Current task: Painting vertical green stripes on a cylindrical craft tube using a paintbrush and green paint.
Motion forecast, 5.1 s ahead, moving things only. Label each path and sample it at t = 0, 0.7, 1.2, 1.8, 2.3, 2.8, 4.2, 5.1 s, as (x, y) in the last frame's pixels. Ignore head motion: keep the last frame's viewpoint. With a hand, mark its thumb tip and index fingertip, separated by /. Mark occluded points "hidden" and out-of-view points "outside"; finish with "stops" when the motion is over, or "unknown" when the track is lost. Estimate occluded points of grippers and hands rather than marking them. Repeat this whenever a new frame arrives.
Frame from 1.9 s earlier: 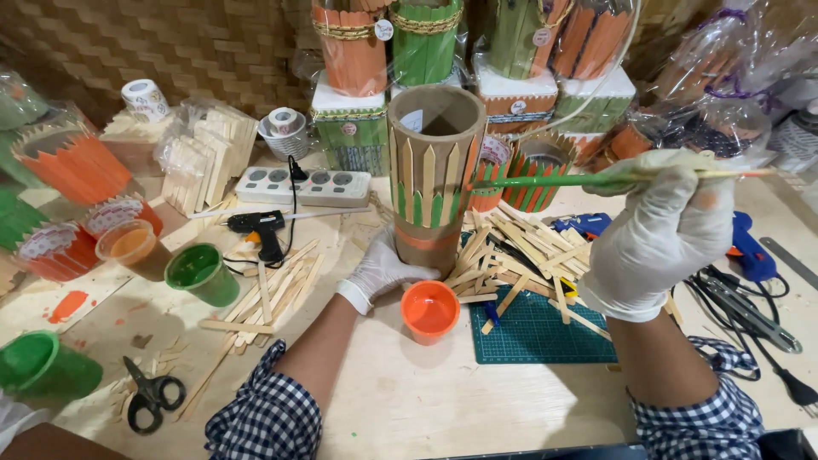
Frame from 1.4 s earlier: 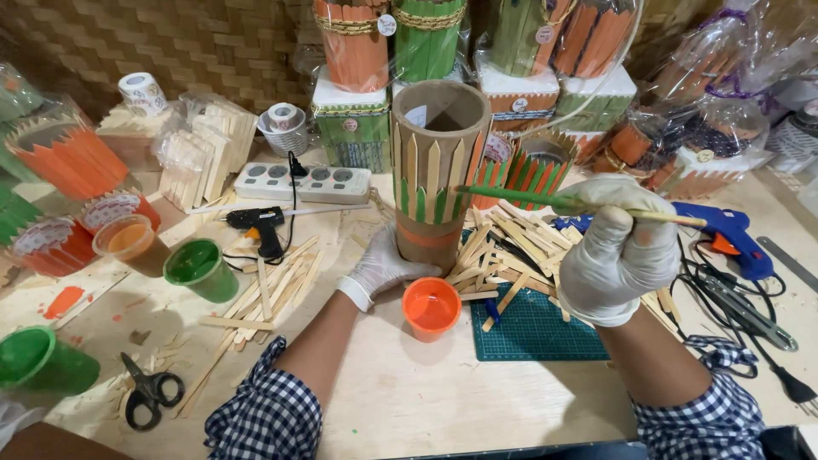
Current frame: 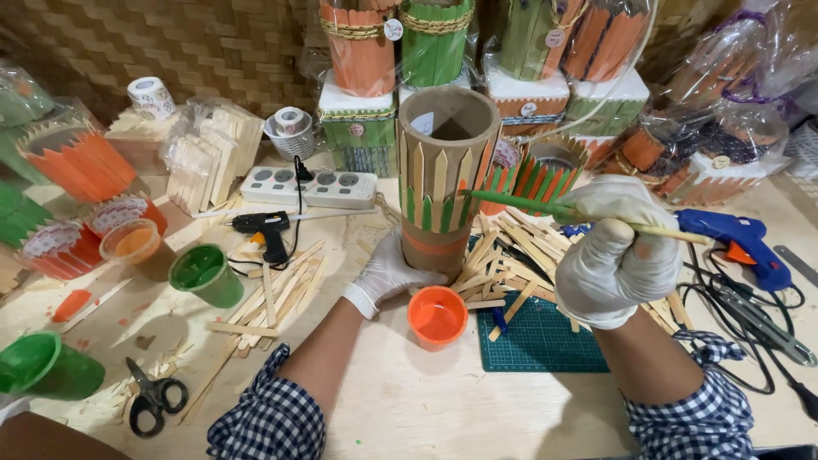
green-handled paintbrush: (585, 216) (588, 209) (594, 223) (594, 224) (597, 221) (605, 216) (611, 217) (609, 225)
right hand: (617, 226)/(611, 206) (625, 222)/(662, 210) (627, 238)/(660, 228) (635, 247)/(653, 228) (642, 245)/(675, 232) (660, 245)/(637, 221) (668, 250)/(634, 217) (659, 255)/(632, 229)

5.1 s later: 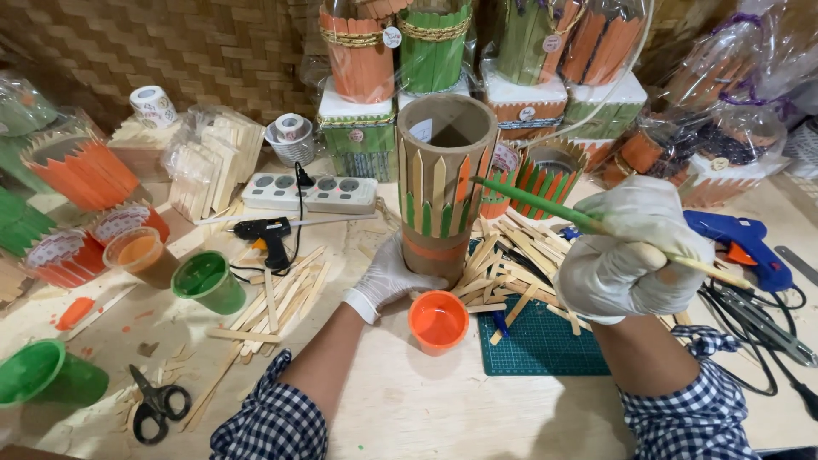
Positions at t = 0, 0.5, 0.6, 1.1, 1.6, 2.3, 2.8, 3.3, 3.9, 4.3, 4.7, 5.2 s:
green-handled paintbrush: (606, 229) (595, 223) (597, 227) (612, 227) (621, 228) (473, 298) (471, 294) (499, 265) (570, 255) (557, 268) (559, 275) (556, 275)
right hand: (656, 258)/(629, 232) (645, 254)/(613, 223) (652, 263)/(613, 228) (671, 263)/(638, 232) (681, 269)/(652, 239) (479, 290)/(468, 297) (477, 284)/(469, 291) (520, 238)/(503, 251) (602, 268)/(638, 268) (585, 293)/(565, 268) (586, 295)/(565, 276) (585, 313)/(557, 282)

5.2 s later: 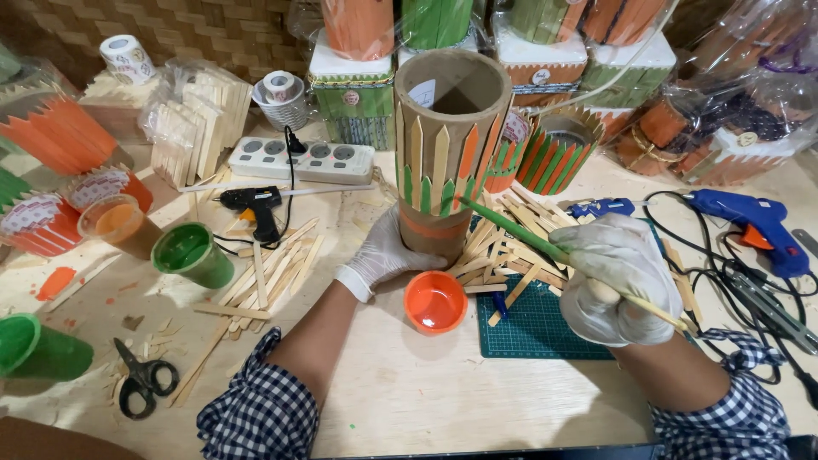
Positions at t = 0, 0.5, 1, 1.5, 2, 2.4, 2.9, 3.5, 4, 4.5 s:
green-handled paintbrush: (565, 258) (549, 259) (551, 257) (548, 258) (547, 260) (554, 270) (549, 264) (548, 262) (543, 259) (578, 254)
right hand: (595, 302)/(565, 265) (562, 274)/(548, 251) (572, 287)/(553, 253) (566, 290)/(550, 258) (560, 295)/(545, 261) (563, 305)/(547, 271) (563, 308)/(548, 267) (566, 304)/(546, 267) (559, 304)/(541, 266) (610, 280)/(578, 257)

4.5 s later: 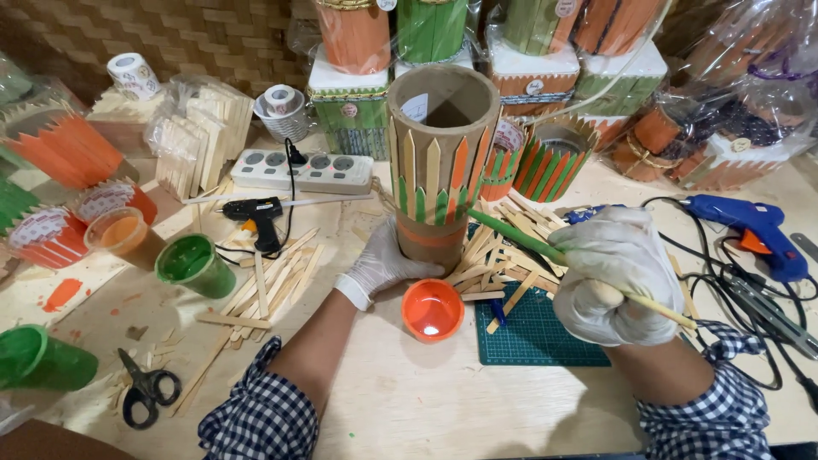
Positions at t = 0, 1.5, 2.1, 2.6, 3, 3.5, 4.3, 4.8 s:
green-handled paintbrush: (570, 262) (559, 259) (561, 255) (584, 271) (557, 256) (562, 248) (577, 244) (581, 243)
right hand: (601, 287)/(570, 265) (586, 286)/(559, 263) (590, 284)/(563, 256) (616, 304)/(580, 275) (595, 284)/(548, 251) (593, 290)/(558, 252) (624, 281)/(590, 244) (627, 283)/(588, 245)

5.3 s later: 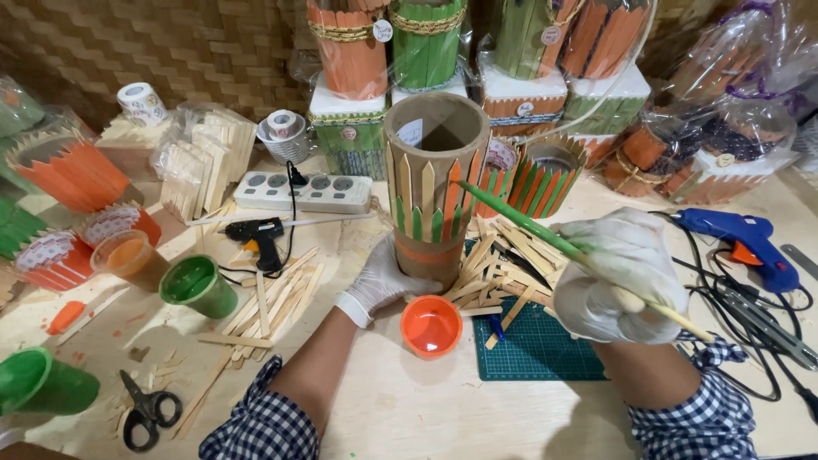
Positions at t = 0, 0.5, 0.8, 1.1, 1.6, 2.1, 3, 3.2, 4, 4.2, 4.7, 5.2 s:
green-handled paintbrush: (579, 257) (565, 251) (598, 269) (554, 265) (541, 263) (565, 266) (565, 302) (512, 300) (458, 298) (475, 289) (493, 277) (517, 277)
right hand: (624, 304)/(587, 261) (598, 283)/(589, 249) (649, 308)/(610, 274) (588, 280)/(602, 267) (564, 285)/(538, 265) (614, 306)/(566, 270) (626, 330)/(572, 304) (537, 297)/(507, 297) (461, 288)/(456, 296) (484, 279)/(475, 286) (503, 257)/(497, 261) (526, 268)/(515, 269)

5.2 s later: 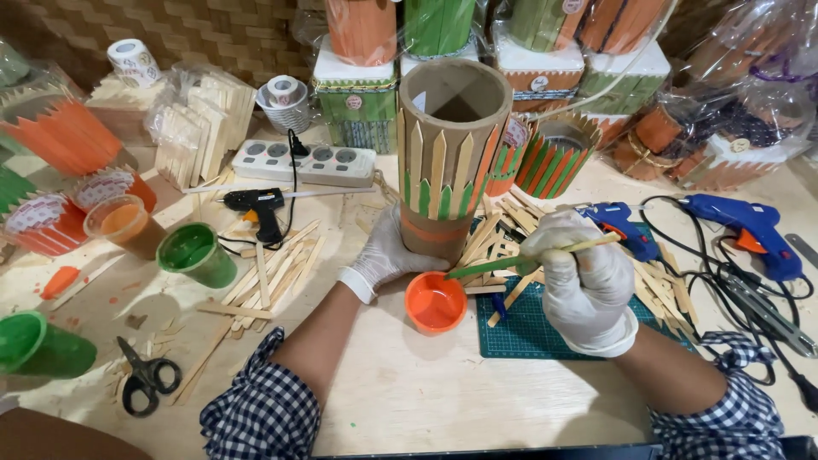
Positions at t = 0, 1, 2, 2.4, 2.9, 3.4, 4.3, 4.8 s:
green-handled paintbrush: (533, 256) (575, 246) (563, 248) (568, 247) (558, 255) (571, 260) (553, 251) (553, 255)
right hand: (544, 246)/(531, 247) (607, 261)/(639, 258) (587, 258)/(562, 244) (603, 275)/(574, 244) (600, 278)/(570, 246) (624, 292)/(581, 258) (615, 279)/(557, 251) (583, 276)/(582, 269)

